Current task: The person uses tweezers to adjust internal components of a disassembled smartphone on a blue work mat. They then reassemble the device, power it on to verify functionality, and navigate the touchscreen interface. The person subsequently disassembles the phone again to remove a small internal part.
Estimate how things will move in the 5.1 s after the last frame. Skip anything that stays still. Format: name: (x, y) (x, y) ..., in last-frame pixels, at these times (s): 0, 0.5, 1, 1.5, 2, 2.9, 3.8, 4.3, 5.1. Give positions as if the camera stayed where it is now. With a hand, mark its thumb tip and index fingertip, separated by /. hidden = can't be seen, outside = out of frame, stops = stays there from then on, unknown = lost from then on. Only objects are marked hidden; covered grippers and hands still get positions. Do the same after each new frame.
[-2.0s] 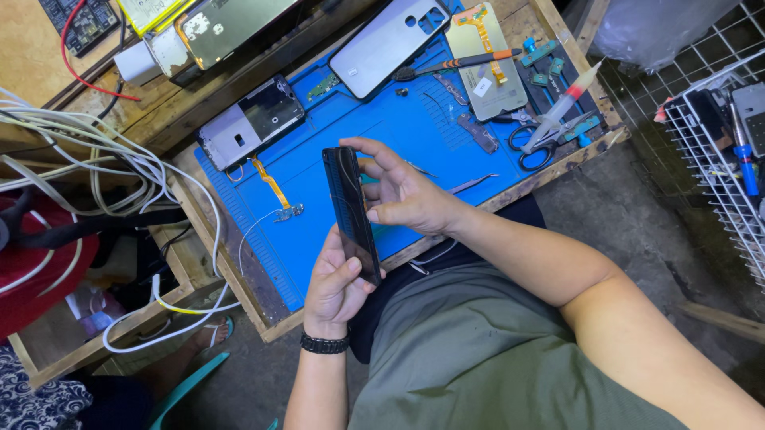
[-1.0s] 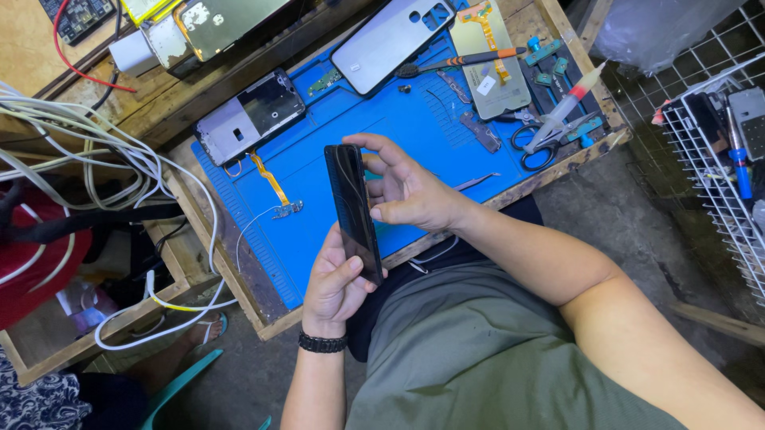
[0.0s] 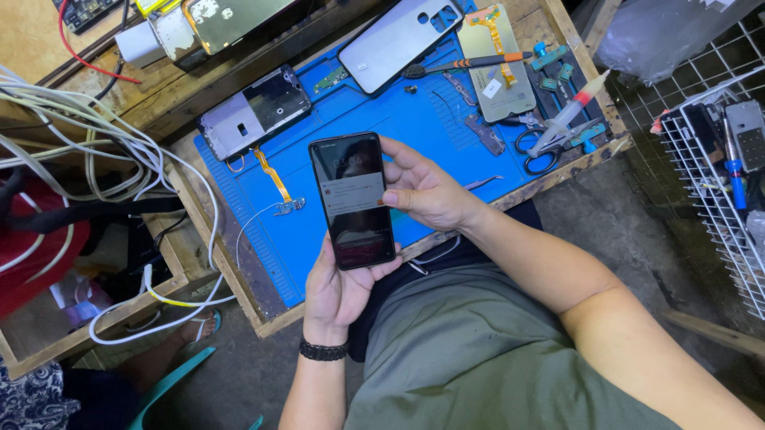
black smartphone with open back: (353, 201) (368, 173) (369, 155) (322, 148) (290, 173) (296, 161) (297, 148) (301, 148) (308, 139)
left hand: (322, 242)/(355, 213) (340, 222)/(380, 197) (340, 210)/(361, 180) (297, 203)/(316, 177) (262, 232)/(284, 204) (269, 225)/(293, 192) (268, 210)/(293, 179) (271, 210)/(300, 182) (279, 205)/(307, 180)
right hand: (386, 197)/(365, 137) (406, 171)/(387, 113) (408, 166)/(389, 96) (345, 167)/(339, 101) (310, 193)/(305, 126) (319, 174)/(310, 117) (326, 151)/(314, 110) (330, 118)/(317, 123) (327, 154)/(318, 114)

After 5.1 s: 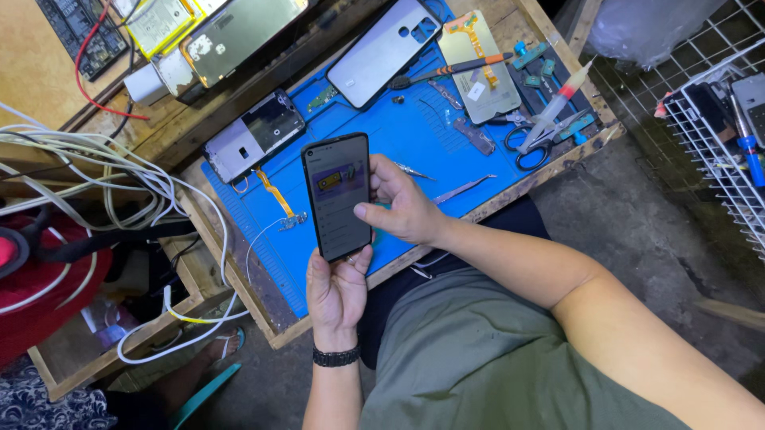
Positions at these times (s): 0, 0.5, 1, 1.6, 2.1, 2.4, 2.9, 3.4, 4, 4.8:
black smartphone with open back: (338, 196) (345, 195) (361, 196) (372, 194) (379, 197) (383, 198) (398, 200) (402, 200) (406, 200) (413, 202)
left hand: (314, 260)/(338, 232) (322, 260)/(345, 230) (338, 260)/(360, 234) (351, 259)/(367, 235) (359, 259)/(376, 233) (361, 261)/(379, 235) (374, 264)/(393, 246) (377, 263)/(397, 244) (382, 263)/(404, 238) (382, 267)/(403, 248)
right hand: (357, 210)/(347, 173) (365, 214)/(354, 160) (380, 215)/(368, 168) (387, 233)/(382, 154) (398, 233)/(391, 154) (407, 221)/(393, 158) (414, 203)/(407, 172) (423, 210)/(412, 176) (432, 203)/(415, 174) (437, 206)/(419, 175)

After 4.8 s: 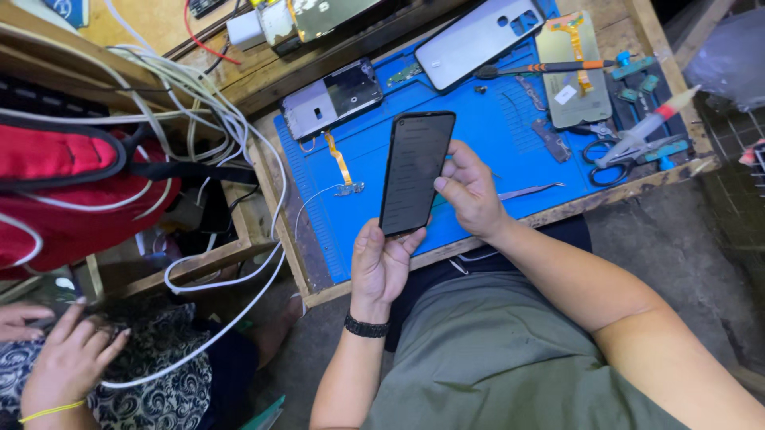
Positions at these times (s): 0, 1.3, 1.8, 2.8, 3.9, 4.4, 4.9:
black smartphone with open back: (415, 173) (418, 187) (423, 190) (423, 230) (482, 230) (496, 230) (504, 229)
left hand: (373, 229)/(398, 217) (379, 244)/(404, 228) (385, 246)/(408, 233) (380, 283)/(376, 263) (443, 267)/(441, 246) (458, 267)/(455, 246) (466, 271)/(459, 253)
right hand: (437, 181)/(426, 148) (435, 195)/(431, 163) (444, 198)/(437, 167) (477, 224)/(452, 166) (534, 254)/(511, 196) (562, 245)/(550, 191) (587, 217)/(581, 199)

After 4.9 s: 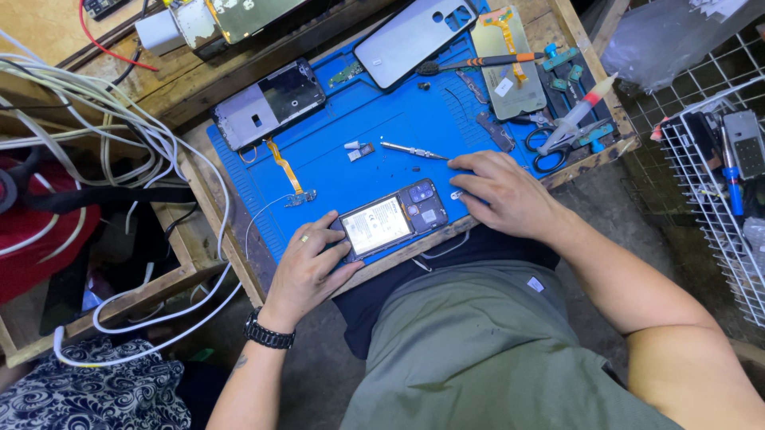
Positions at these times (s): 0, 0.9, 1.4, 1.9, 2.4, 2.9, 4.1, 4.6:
black smartphone with open back: (390, 221) (350, 213) (324, 223) (321, 232) (328, 235) (329, 232) (327, 241) (328, 249)
left hand: (358, 267)/(346, 249) (300, 234)/(303, 231) (279, 244)/(281, 247) (282, 251)/(283, 251) (287, 253)/(289, 251) (289, 250)/(291, 251) (267, 260)/(294, 248) (286, 268)/(292, 264)
right hand: (464, 201)/(456, 184) (408, 194)/(398, 180) (350, 239)/(341, 188) (337, 237)/(340, 192) (344, 240)/(344, 199) (352, 239)/(339, 191) (334, 222)/(323, 179) (365, 233)/(350, 222)

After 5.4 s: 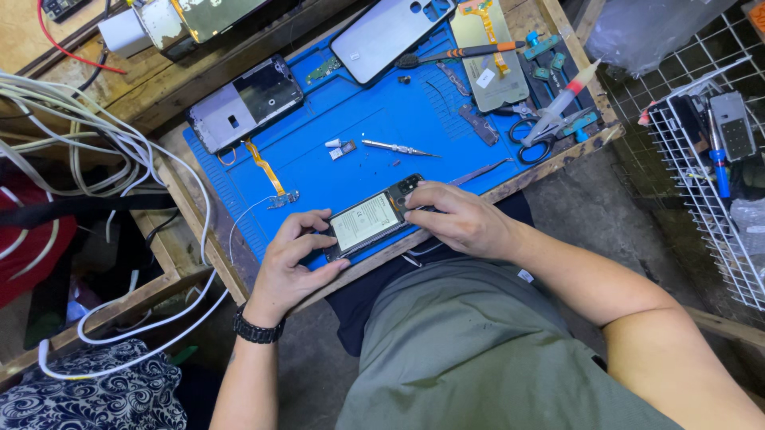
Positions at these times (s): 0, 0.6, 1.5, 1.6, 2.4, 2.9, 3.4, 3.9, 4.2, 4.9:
black smartphone with open back: (373, 217) (378, 215) (371, 189) (372, 191) (365, 178) (357, 178) (347, 190) (342, 193) (339, 192) (343, 198)
left hand: (346, 263)/(335, 245) (347, 261)/(330, 238) (321, 205)/(321, 205) (316, 205)/(323, 209) (321, 222)/(363, 201) (317, 236)/(349, 209) (311, 252)/(334, 239) (306, 253)/(334, 227) (303, 251)/(334, 224) (302, 258)/(333, 234)
right hand: (428, 228)/(410, 216) (430, 224)/(415, 208) (411, 162)/(405, 153) (405, 151)/(398, 147) (328, 122)/(322, 114) (332, 124)/(316, 104) (369, 197)/(339, 110) (359, 195)/(328, 115) (350, 198)/(326, 113) (372, 204)/(335, 121)

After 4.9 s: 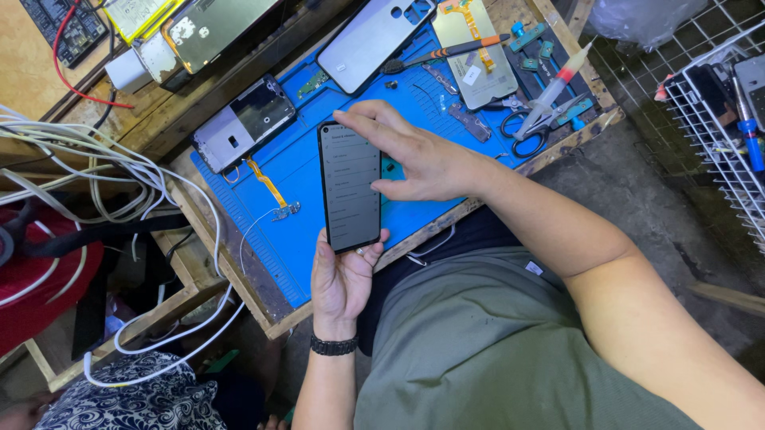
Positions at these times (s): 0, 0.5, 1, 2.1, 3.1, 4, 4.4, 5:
black smartphone with open back: (351, 185) (353, 188) (361, 193) (387, 226) (399, 211) (421, 202) stops
left hand: (319, 244)/(346, 221) (319, 247)/(344, 228) (322, 251)/(346, 237) (362, 274)/(342, 258) (374, 257)/(357, 241) (397, 250)/(379, 236) (391, 253)/(368, 203) (379, 243)/(370, 220)
right hand: (379, 189)/(336, 113) (381, 181)/(342, 117) (379, 157)/(353, 125) (457, 218)/(410, 184) (482, 190)/(467, 170) (504, 163)/(502, 152) (503, 164)/(499, 147) (502, 163)/(498, 147)

